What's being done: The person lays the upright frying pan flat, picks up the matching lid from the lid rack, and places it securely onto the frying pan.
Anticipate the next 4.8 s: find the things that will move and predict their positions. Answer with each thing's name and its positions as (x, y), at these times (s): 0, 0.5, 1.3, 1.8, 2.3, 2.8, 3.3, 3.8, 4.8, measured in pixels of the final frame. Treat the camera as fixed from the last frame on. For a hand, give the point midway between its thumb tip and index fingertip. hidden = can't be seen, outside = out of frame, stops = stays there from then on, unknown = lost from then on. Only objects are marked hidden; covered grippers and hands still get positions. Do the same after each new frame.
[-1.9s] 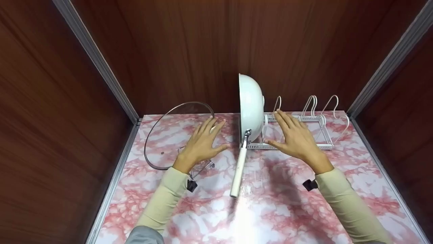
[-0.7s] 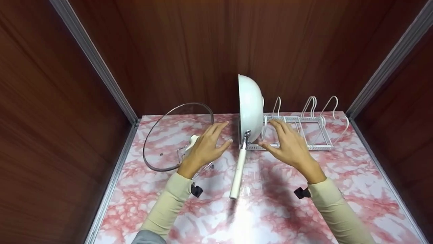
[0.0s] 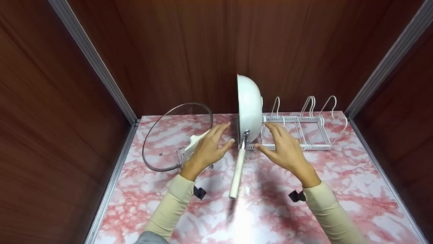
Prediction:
left hand: (235, 130) (235, 131) (237, 135) (237, 136) (237, 138) (238, 140) (239, 142) (240, 144) (243, 147)
right hand: (263, 132) (260, 135) (257, 141) (256, 142) (253, 144) (252, 147) (250, 150) (247, 154) (241, 160)

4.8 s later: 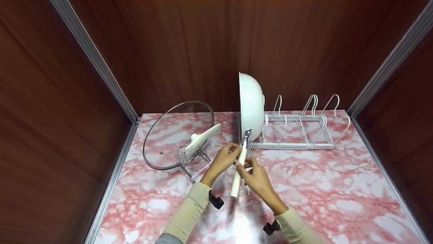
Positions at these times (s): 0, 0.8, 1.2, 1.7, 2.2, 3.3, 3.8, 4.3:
left hand: (245, 145) (248, 148) (249, 147) (250, 147) (254, 148) (255, 150) (254, 152) (253, 153)
right hand: (242, 159) (237, 164) (237, 165) (233, 168) (234, 169) stops

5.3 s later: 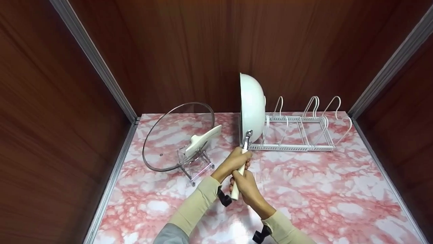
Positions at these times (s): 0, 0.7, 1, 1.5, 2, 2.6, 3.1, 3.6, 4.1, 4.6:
white frying pan with dark interior: (252, 110) (252, 110) (252, 110) (251, 109) (251, 108) (250, 107) (251, 107) (252, 103) (252, 100) (252, 98)

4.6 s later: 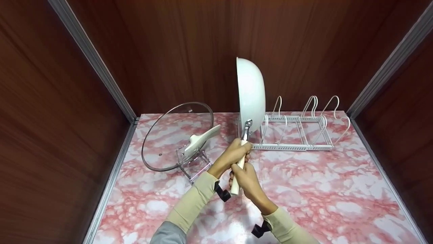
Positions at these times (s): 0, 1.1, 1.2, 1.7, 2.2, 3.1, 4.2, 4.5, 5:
white frying pan with dark interior: (251, 98) (252, 93) (252, 92) (253, 89) (254, 88) (255, 85) (259, 82) stops
left hand: (254, 147) (255, 144) (255, 144) (257, 141) (258, 141) (259, 140) (262, 142) stops
right hand: (235, 165) (237, 164) (237, 164) (237, 163) (238, 163) (239, 165) (241, 169) stops

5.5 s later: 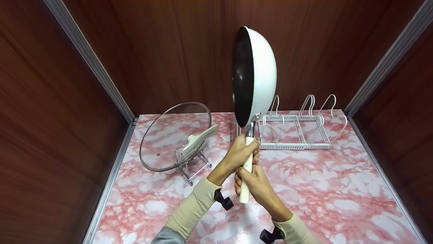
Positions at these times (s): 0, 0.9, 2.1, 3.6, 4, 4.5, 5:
white frying pan with dark interior: (254, 79) (251, 81) (249, 86) (251, 94) (249, 96) stops
left hand: (262, 141) (260, 139) (259, 144) (259, 146) (258, 147) stops

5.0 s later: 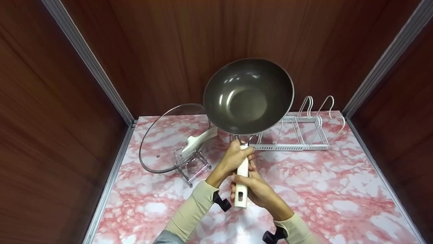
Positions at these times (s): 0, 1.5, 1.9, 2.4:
white frying pan with dark interior: (248, 99) (252, 104) (253, 106) (253, 109)
left hand: (255, 148) (251, 152) (247, 155) (247, 158)
right hand: (236, 177) (282, 126) (294, 108) (296, 94)

